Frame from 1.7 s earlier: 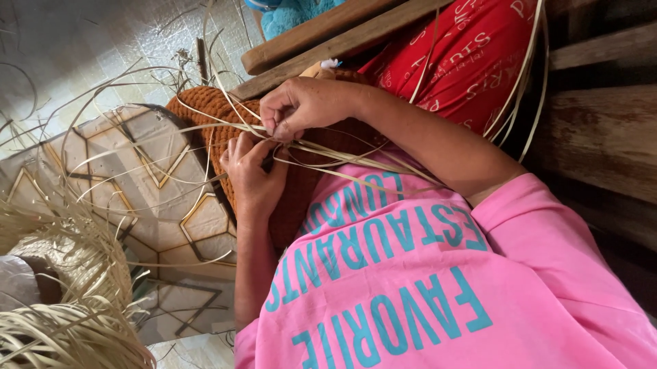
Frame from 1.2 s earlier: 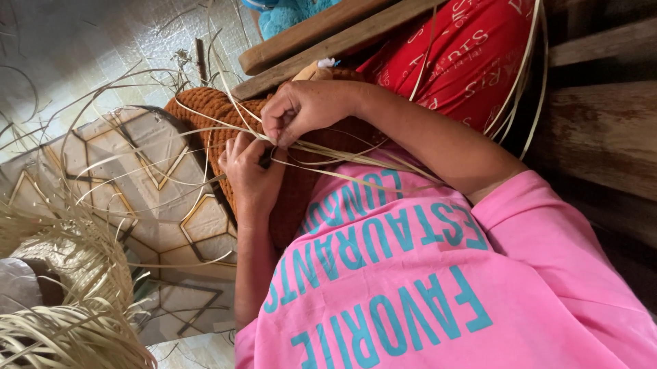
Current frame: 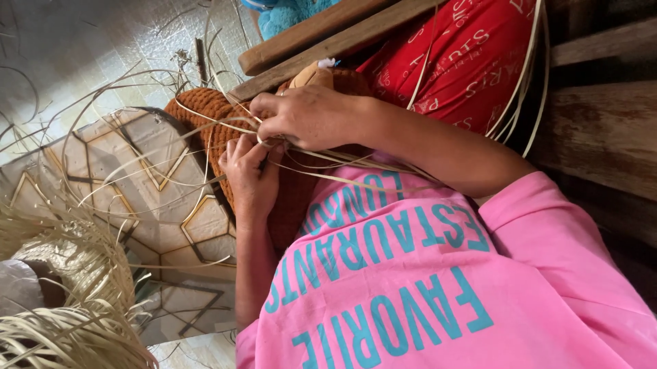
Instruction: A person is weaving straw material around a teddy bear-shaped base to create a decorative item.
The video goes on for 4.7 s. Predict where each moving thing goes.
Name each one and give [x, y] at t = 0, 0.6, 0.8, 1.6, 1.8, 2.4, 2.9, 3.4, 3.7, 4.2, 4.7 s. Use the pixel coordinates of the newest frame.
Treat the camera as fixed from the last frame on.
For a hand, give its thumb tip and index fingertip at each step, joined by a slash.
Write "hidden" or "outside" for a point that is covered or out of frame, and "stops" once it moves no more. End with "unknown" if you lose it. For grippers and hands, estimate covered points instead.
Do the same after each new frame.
bunch of thin straw strips: [275, 142] [276, 141] [275, 140] [279, 142] [281, 141] [282, 142] [284, 142] [285, 142] [286, 142] stops
right hand: [285, 132]/[268, 136] [293, 130]/[290, 136] [297, 143]/[293, 137] [274, 136]/[272, 131] [272, 135]/[272, 132] [272, 134]/[265, 132] [273, 133]/[266, 131] [272, 134]/[263, 131] [285, 140]/[283, 136] [308, 153]/[303, 159] [315, 159]/[299, 154]

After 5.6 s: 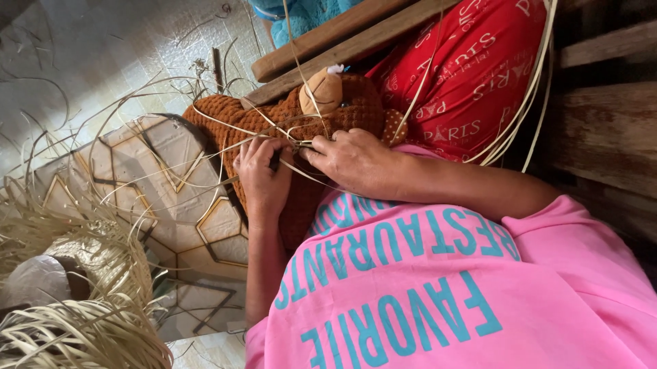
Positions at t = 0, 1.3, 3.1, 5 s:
bunch of thin straw strips: [298, 144] [292, 148] [288, 153] [294, 150]
right hand: [325, 159]/[303, 152] [300, 122]/[295, 120] outside unknown

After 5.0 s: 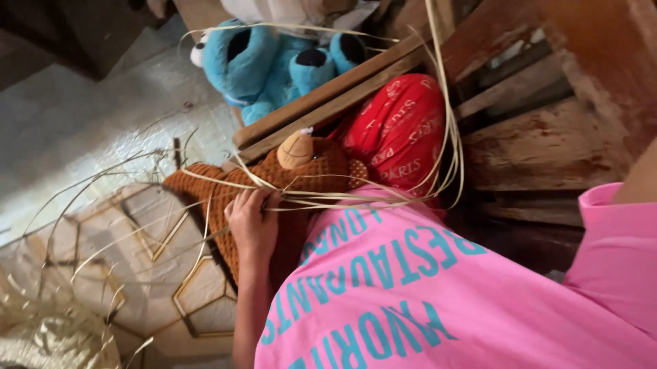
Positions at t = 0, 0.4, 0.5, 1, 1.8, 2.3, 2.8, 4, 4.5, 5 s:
bunch of thin straw strips: [281, 193] [279, 192] [278, 196] [277, 194] [278, 193] [286, 199] [283, 197] [288, 197] [288, 196] [294, 200]
left hand: [281, 195]/[273, 197] [272, 192]/[271, 192] [272, 195]/[273, 193] [273, 196]/[271, 193] [278, 194]/[270, 193] [283, 194]/[274, 193] [280, 195]/[273, 192] [287, 201]/[279, 193] stops

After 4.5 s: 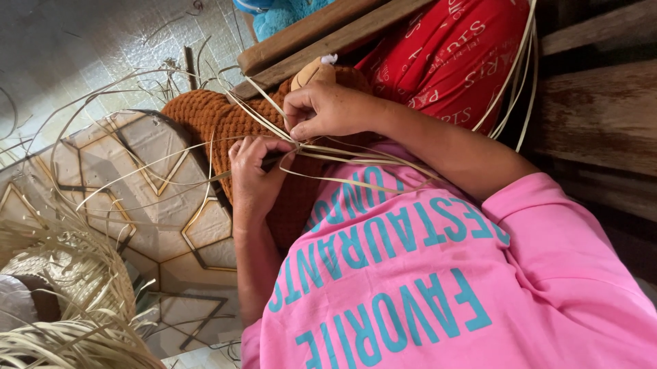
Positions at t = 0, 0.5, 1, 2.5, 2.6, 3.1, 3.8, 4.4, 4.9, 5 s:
bunch of thin straw strips: [298, 147] [304, 154] [293, 143] [285, 177] [283, 175] [289, 173] [287, 175] [294, 172] stops
left hand: [297, 154]/[289, 149] [296, 160]/[283, 148] [297, 156]/[292, 136] [258, 136]/[268, 141] [258, 136]/[269, 143] [263, 137]/[276, 144] [263, 138]/[277, 146] [269, 138]/[281, 144] stops
right hand: [291, 136]/[291, 131] [318, 162]/[315, 154] [302, 157]/[304, 135] [307, 188]/[323, 196] [298, 177]/[309, 182] [283, 135]/[290, 118] [286, 172]/[282, 160] [272, 175]/[272, 168] [275, 160]/[282, 147] [275, 160]/[282, 151]

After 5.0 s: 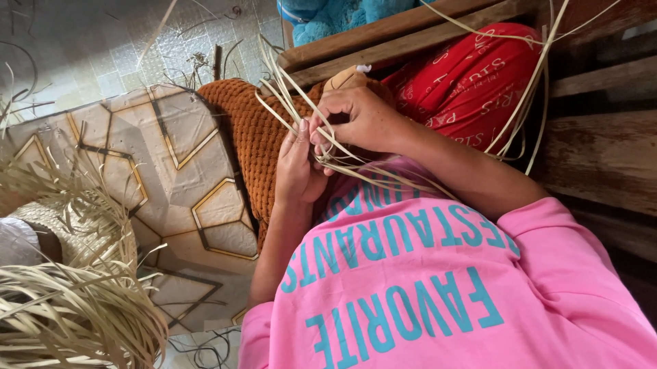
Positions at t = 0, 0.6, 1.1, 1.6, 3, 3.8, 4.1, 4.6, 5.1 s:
bunch of thin straw strips: [323, 157] [318, 146] [324, 152] [319, 148] [307, 159] stops
left hand: [303, 122]/[318, 130] [291, 121]/[304, 126] [273, 123]/[287, 126] [255, 119]/[274, 121] [266, 111]/[271, 116] [268, 111]/[277, 113] [267, 111]/[277, 112] [276, 112]/[288, 115] [276, 112]/[286, 113]
right hand: [309, 141]/[317, 133] [337, 155]/[352, 151] [359, 153]/[371, 158] [341, 156]/[342, 142] [313, 154]/[328, 152] [296, 144]/[305, 138] [295, 143]/[305, 138] [301, 142]/[306, 134] [301, 153]/[299, 150]

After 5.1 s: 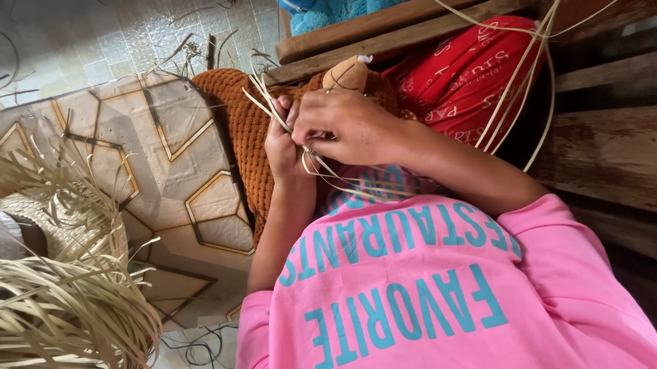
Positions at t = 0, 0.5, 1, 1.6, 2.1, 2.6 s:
bunch of thin straw strips: [307, 151] [309, 151] [311, 155] [323, 159] [333, 155] [342, 163]
left hand: [275, 103]/[286, 104] [275, 100]/[283, 101] [274, 102]/[285, 101] [261, 117]/[280, 120] [257, 109]/[268, 108] [259, 143]/[282, 141]
right hand: [302, 145]/[301, 142] [322, 144]/[315, 146] [325, 164]/[323, 175] [321, 181]/[341, 171] [403, 171]/[409, 176] [365, 167]/[358, 120]

